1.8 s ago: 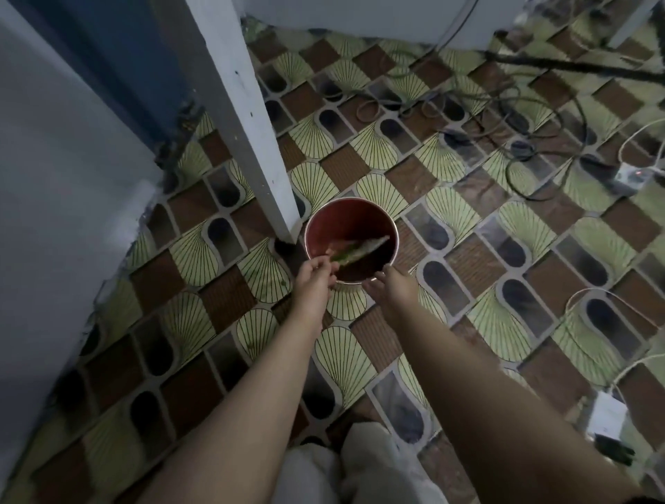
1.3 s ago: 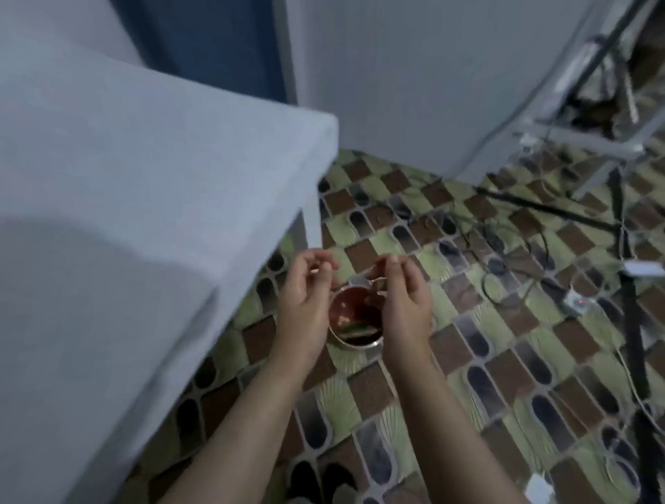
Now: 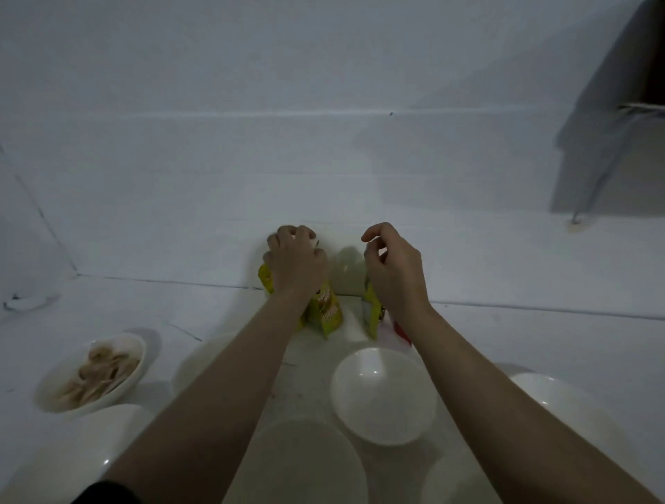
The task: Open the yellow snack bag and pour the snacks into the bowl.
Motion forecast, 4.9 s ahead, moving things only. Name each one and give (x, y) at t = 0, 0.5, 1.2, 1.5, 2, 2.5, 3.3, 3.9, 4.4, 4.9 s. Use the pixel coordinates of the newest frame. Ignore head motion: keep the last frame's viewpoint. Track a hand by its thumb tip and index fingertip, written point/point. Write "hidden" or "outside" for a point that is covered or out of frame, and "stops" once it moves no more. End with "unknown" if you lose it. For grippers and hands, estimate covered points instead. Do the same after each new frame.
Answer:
yellow Nabati snack bag: (267, 279) (286, 290) (376, 291) (556, 357) outside outside outside outside outside outside
left hand: (312, 248)/(308, 235) (266, 257)/(255, 254) (351, 277)/(361, 289) (631, 360)/(664, 377) outside outside outside outside outside outside
right hand: (376, 244)/(365, 242) (338, 252)/(330, 250) (465, 322)/(452, 325) outside outside outside outside outside outside outside

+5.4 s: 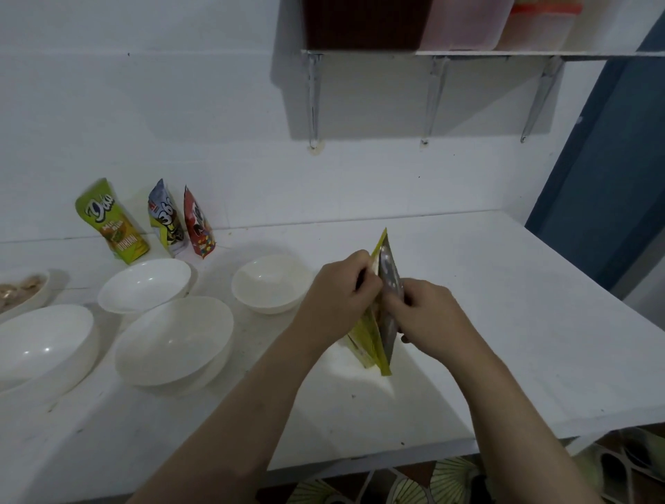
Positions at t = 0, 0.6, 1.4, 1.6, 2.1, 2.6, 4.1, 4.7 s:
yellow Nabati snack bag: (378, 312) (386, 271) (122, 204) (71, 205) (58, 230) (46, 229) (60, 228) (54, 227)
left hand: (372, 271)/(364, 286) (327, 257)/(339, 268) (102, 208)/(132, 203) (57, 210)/(92, 206) (15, 224)/(70, 226) (9, 222)/(34, 225) outside outside
right hand: (384, 284)/(390, 312) (433, 250)/(440, 274) (126, 143)/(156, 185) (61, 150)/(100, 186) (36, 209)/(62, 231) (32, 183)/(29, 191) (137, 216)/(128, 217) (132, 215)/(118, 220)

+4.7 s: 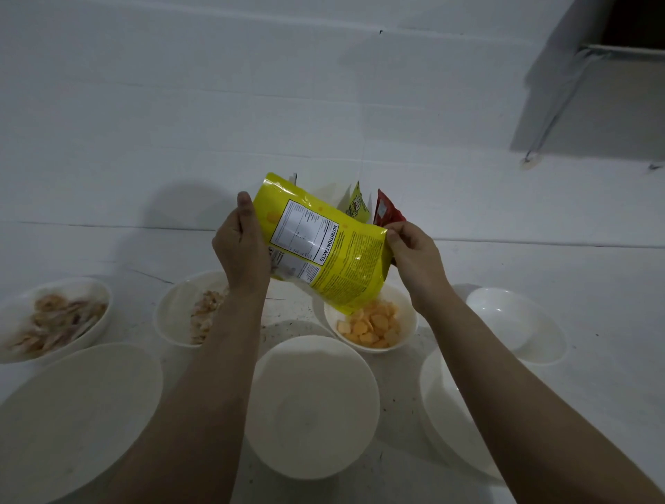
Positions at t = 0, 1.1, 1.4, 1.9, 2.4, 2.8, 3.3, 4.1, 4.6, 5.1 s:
yellow Nabati snack bag: (320, 244) (306, 241) (302, 242) (302, 244) (293, 246) (376, 255) (509, 267) (533, 267) (536, 264) (544, 262)
left hand: (246, 196)/(250, 237) (225, 196)/(234, 237) (214, 199)/(232, 239) (209, 203)/(235, 240) (187, 221)/(229, 251) (287, 219)/(310, 256) (466, 212)/(463, 251) (507, 210)/(493, 253) (511, 208)/(500, 253) (511, 211)/(514, 254)
right hand: (391, 235)/(379, 239) (376, 226)/(367, 233) (374, 220)/(363, 226) (375, 223)/(363, 227) (364, 208)/(352, 200) (459, 223)/(447, 215) (574, 267)/(558, 264) (574, 274)/(565, 274) (577, 268)/(573, 270) (590, 255)/(580, 259)

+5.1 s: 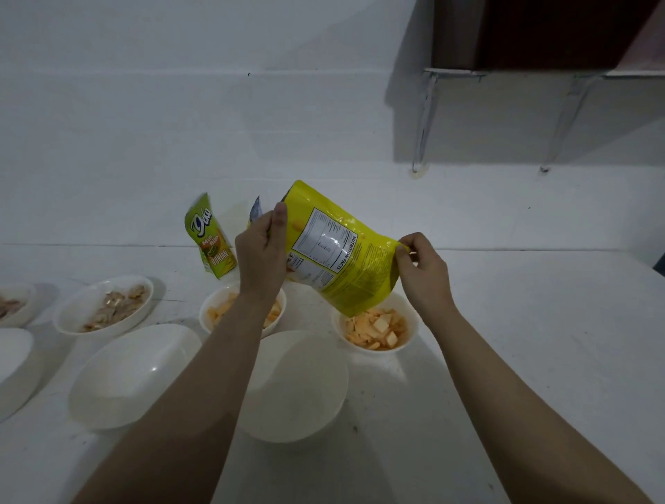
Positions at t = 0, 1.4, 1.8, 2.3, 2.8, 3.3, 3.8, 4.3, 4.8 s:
yellow Nabati snack bag: (338, 251) (381, 260) (377, 269) (372, 261) (381, 252) (379, 238) (373, 236) (314, 224) (341, 242)
left hand: (281, 207)/(279, 242) (363, 235)/(358, 224) (347, 231)/(356, 230) (340, 223)/(348, 221) (354, 268)/(360, 250) (340, 273)/(346, 265) (332, 211)/(344, 205) (273, 219)/(274, 210) (287, 239)/(300, 244)
right hand: (402, 247)/(394, 251) (425, 243)/(409, 237) (429, 230)/(417, 241) (402, 232)/(398, 235) (417, 212)/(412, 216) (415, 208)/(413, 213) (386, 246)/(388, 235) (366, 274)/(364, 277) (373, 318)/(364, 313)

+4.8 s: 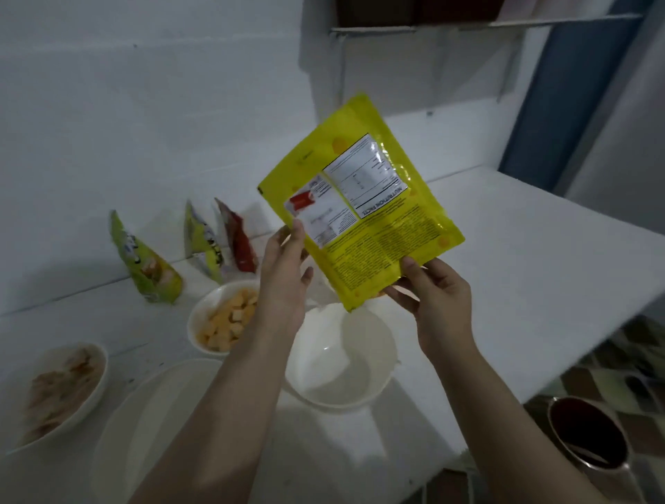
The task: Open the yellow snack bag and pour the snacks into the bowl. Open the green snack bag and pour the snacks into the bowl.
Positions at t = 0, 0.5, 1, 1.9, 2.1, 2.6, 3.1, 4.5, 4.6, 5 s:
yellow Nabati snack bag: (361, 205) (637, 277) outside outside (628, 441) (662, 432) hidden hidden hidden hidden
left hand: (297, 221)/(300, 224) (518, 271)/(519, 281) outside (631, 404)/(633, 407) (595, 413)/(597, 416) (642, 405)/(645, 408) outside (134, 232)/(111, 234) (131, 230)/(120, 243) (97, 227)/(110, 241)
right hand: (408, 262)/(399, 261) outside/(658, 362) outside outside (632, 463)/(634, 466) outside outside (184, 202)/(191, 216) (185, 204)/(189, 217) (162, 193)/(166, 207)

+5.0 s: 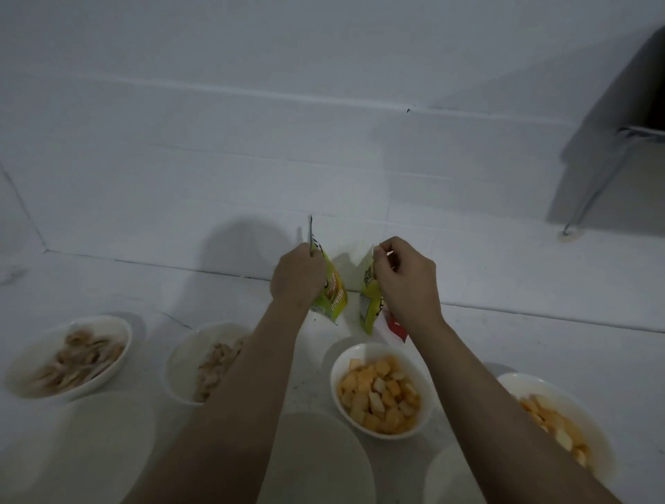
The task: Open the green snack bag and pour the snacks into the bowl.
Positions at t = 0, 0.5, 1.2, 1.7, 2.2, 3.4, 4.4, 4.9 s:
green Deka snack bag: (327, 281) (325, 342) outside outside outside outside outside outside
left hand: (311, 251)/(314, 266) (297, 341)/(316, 343) outside outside outside outside outside outside
right hand: (380, 247)/(376, 260) (401, 333)/(393, 357) outside outside outside outside outside outside

